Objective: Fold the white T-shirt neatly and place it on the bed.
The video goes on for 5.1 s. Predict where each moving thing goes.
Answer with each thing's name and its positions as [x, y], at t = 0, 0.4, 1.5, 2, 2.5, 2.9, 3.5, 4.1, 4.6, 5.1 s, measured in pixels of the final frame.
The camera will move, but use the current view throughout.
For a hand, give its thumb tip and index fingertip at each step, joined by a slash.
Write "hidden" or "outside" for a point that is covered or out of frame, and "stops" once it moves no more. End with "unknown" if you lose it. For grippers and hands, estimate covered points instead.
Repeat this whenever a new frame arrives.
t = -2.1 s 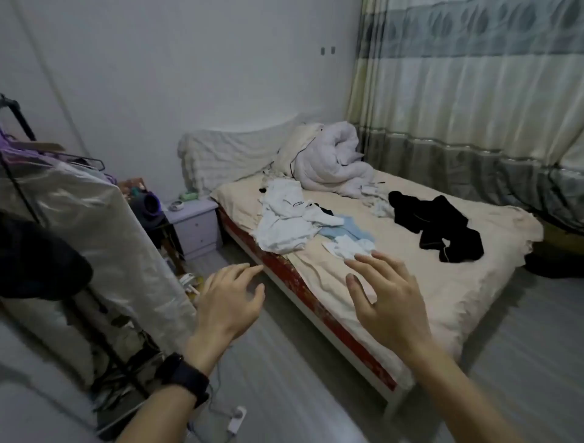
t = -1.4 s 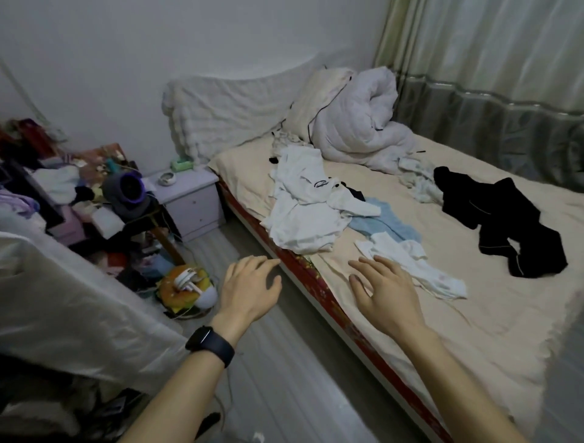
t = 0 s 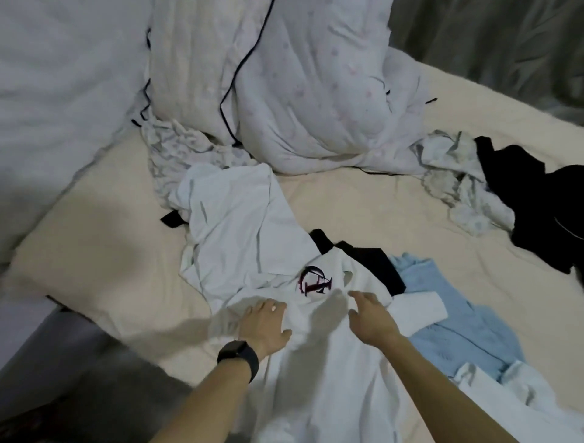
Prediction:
white T-shirt with ACHOCK print: [319, 352] [324, 357] outside hidden outside outside hidden hidden outside [471, 373]
left hand: [288, 326]/[283, 302] [287, 303]/[287, 297] outside unknown

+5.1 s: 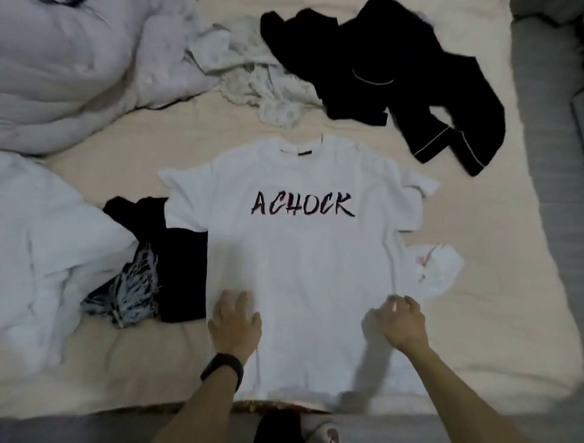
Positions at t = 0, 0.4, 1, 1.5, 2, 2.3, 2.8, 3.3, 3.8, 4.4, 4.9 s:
white T-shirt with ACHOCK print: [306, 265] [313, 269] [316, 315] [315, 308] [315, 314] [317, 322] [302, 311] [299, 305] [322, 294] [356, 270] [363, 269]
left hand: [257, 311]/[245, 293] [233, 388]/[221, 383] [192, 433]/[180, 420] [197, 420]/[192, 419] [214, 439]/[210, 431] outside [215, 438]/[191, 421] [290, 311]/[284, 282] [332, 261]/[323, 242] [433, 211]/[424, 203] [445, 209]/[438, 208]
right hand: [379, 310]/[391, 300] [399, 381]/[404, 384] [436, 417]/[436, 417] [443, 411]/[434, 424] [425, 420]/[429, 421] [455, 432]/[449, 429] [404, 431]/[422, 422] [334, 312]/[344, 286] [411, 257]/[425, 257] [437, 248]/[447, 254] [442, 260]/[445, 266]

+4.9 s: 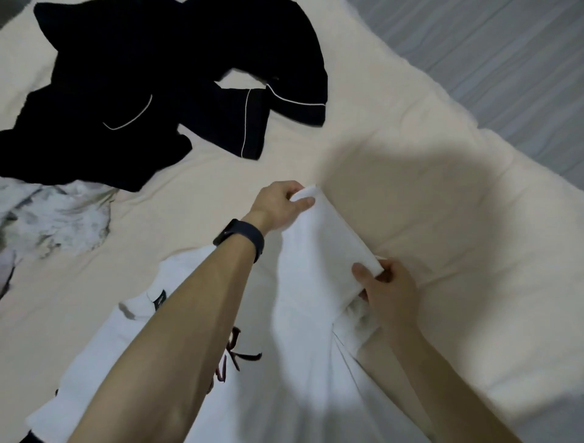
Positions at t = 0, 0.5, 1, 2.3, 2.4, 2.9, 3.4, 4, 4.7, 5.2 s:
white T-shirt with ACHOCK print: [260, 365] [259, 377] outside [238, 396] [237, 398] [226, 405] [214, 413] outside outside outside
left hand: [314, 197]/[306, 201] [301, 202]/[304, 205] [154, 354]/[167, 356] [246, 255]/[233, 262] [243, 278]/[217, 288] [221, 302]/[202, 286] [283, 347]/[223, 314] outside/[142, 431] outside outside
right hand: [355, 265]/[367, 264] [353, 275]/[357, 283] [268, 413]/[263, 403] [282, 339]/[295, 352] [274, 355]/[285, 368] [280, 371]/[298, 399] [238, 295]/[234, 263] [210, 398]/[204, 358] [45, 425]/[49, 421] [34, 434]/[37, 417]

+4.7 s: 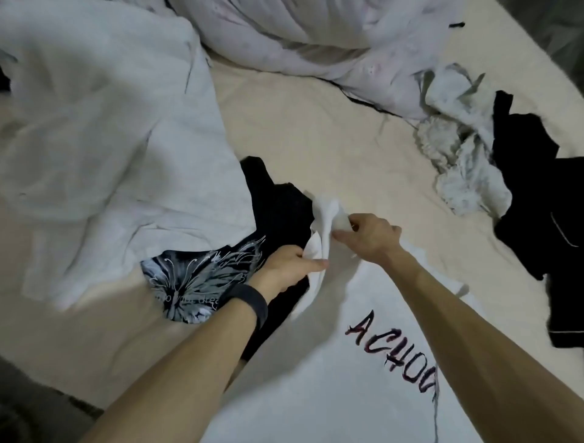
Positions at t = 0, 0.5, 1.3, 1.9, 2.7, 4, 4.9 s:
white T-shirt with ACHOCK print: [360, 379] [349, 375] [393, 431] [388, 402] [391, 396] [375, 414] outside
left hand: [326, 259]/[310, 260] [276, 241]/[258, 233] [297, 368]/[330, 330] [286, 320]/[300, 312] [360, 297]/[367, 266] outside outside
right hand: [337, 227]/[349, 236] [318, 212]/[319, 201] [416, 309]/[412, 302] [368, 234]/[382, 243] [370, 322]/[390, 308] outside outside

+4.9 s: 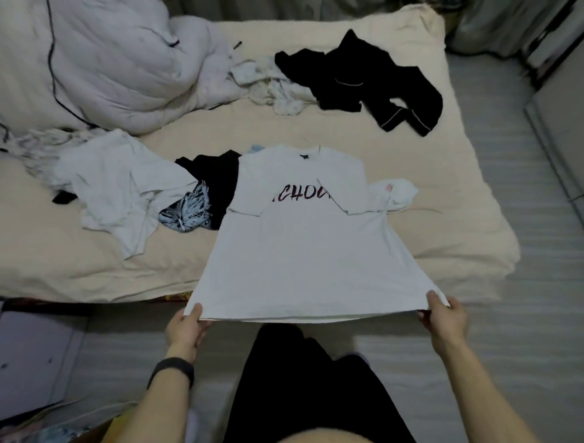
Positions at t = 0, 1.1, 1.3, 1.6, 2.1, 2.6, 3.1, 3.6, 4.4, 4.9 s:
white T-shirt with ACHOCK print: [306, 237] [297, 209] [301, 205] [301, 206] [304, 205] [307, 206] [307, 206] [306, 204] [300, 201] [317, 192]
left hand: [200, 307]/[201, 308] [212, 212]/[210, 216] [223, 181]/[225, 187] [244, 168]/[238, 170] [239, 159]/[234, 166] [239, 163]/[235, 170] [238, 164]/[228, 169] [248, 224]/[242, 213] [349, 242]/[345, 223] [373, 246]/[366, 224]
right hand: [430, 294]/[428, 296] [402, 211]/[404, 214] [385, 183]/[386, 182] [365, 169]/[377, 172] [366, 165]/[371, 170] [367, 167]/[370, 171] [365, 159]/[374, 161] [320, 215]/[326, 199] [375, 227]/[380, 242] [388, 229]/[388, 224]

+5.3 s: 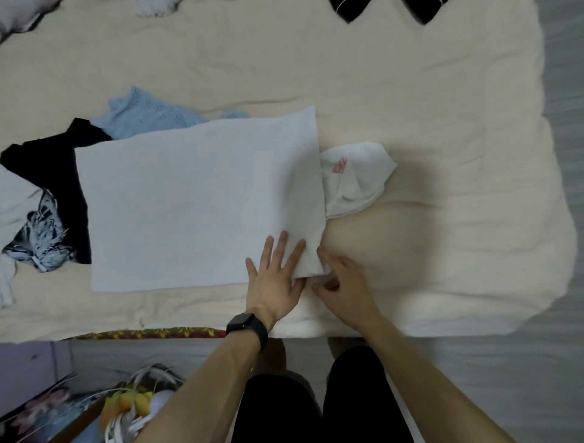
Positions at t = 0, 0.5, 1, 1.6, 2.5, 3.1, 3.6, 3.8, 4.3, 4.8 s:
white T-shirt with ACHOCK print: [205, 206] [204, 205] [204, 204] [186, 208] [124, 220] [113, 214] [123, 215] [115, 215] [117, 213] [138, 212]
left hand: [306, 275]/[299, 239] [302, 278]/[299, 239] [318, 270]/[311, 263] [260, 272]/[261, 261] [91, 284]/[95, 290] [85, 284]/[87, 289] [88, 280]/[95, 285] [86, 282]/[87, 287] [80, 281]/[81, 284] [103, 269]/[98, 286]
right hand: [313, 285]/[314, 253] [327, 268]/[335, 273] [339, 263]/[341, 266] [278, 163]/[288, 172] [90, 165]/[99, 160] [75, 191]/[87, 172] [81, 180]/[99, 176] [73, 184]/[84, 185] [73, 200]/[73, 185] [173, 274]/[184, 285]

